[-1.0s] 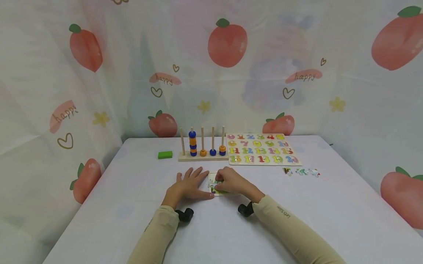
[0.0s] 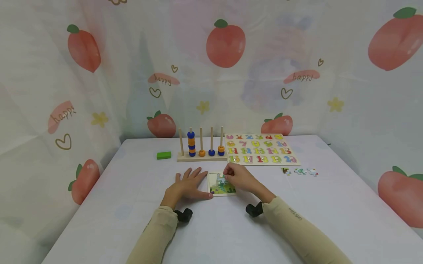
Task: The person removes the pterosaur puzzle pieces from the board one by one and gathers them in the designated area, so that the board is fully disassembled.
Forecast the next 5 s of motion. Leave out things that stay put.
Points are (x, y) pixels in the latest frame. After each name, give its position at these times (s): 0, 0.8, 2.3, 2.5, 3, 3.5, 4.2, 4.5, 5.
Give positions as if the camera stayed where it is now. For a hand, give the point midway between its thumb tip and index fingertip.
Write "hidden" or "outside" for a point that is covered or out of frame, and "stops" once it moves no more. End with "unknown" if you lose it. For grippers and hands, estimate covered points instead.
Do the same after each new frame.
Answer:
pale blue and white jigsaw piece: (221, 180) (235, 179) (272, 177) (278, 177) (287, 177) (293, 178) stops
right hand: (232, 176) (246, 175) (282, 174) (288, 174) (298, 174) (304, 175) (302, 176) (301, 173) (288, 169)

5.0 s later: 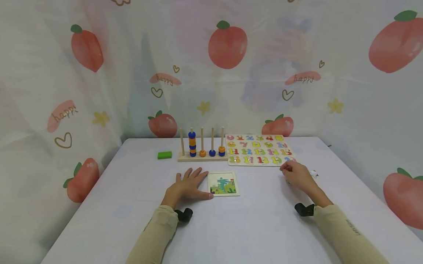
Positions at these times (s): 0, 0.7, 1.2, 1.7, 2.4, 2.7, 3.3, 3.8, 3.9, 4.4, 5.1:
right hand: (289, 170) (267, 171) (256, 172) (246, 174) (232, 175) (230, 177) (228, 182) (228, 181) (228, 181) (230, 176) (235, 174)

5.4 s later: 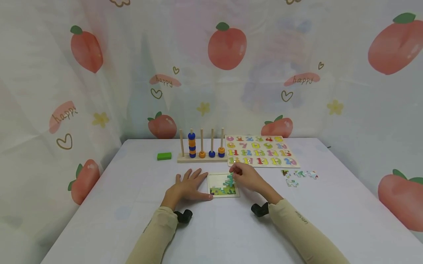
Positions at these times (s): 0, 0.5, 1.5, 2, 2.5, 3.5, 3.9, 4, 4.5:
teal green jigsaw piece: (230, 180) (238, 179) (252, 179) (258, 178) (264, 178) (286, 178) (295, 179) (298, 179) (304, 181)
right hand: (239, 173) (246, 173) (259, 172) (265, 170) (272, 171) (293, 171) (303, 171) (304, 171) (310, 174)

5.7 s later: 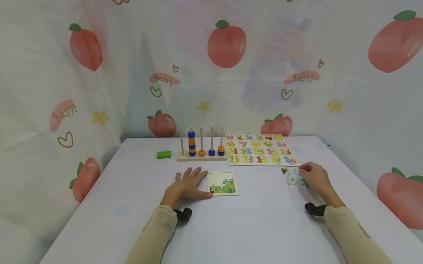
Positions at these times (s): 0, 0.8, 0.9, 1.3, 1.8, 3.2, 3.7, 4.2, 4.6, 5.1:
right hand: (307, 169) (275, 170) (271, 171) (258, 174) (249, 176) (235, 181) (236, 181) (236, 182) (237, 180) (240, 180)

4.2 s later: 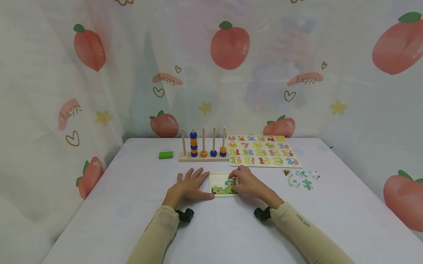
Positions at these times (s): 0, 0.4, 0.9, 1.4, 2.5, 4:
blue and green jigsaw piece with red spot: (231, 183) (230, 182) (232, 182) (240, 179) (258, 174) (295, 173)
right hand: (238, 184) (239, 181) (242, 182) (249, 177) (267, 171) (305, 169)

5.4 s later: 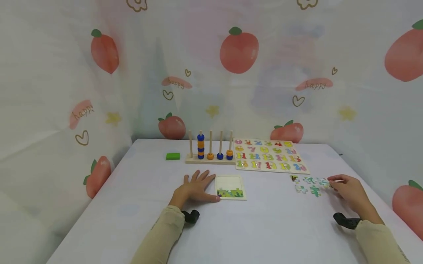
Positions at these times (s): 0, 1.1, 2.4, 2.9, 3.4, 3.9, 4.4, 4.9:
blue and green jigsaw piece with red spot: (325, 183) (328, 189) hidden (330, 191) stops
right hand: (336, 180) (340, 186) (316, 171) (295, 167) (276, 167) (258, 170) (245, 176) (237, 183)

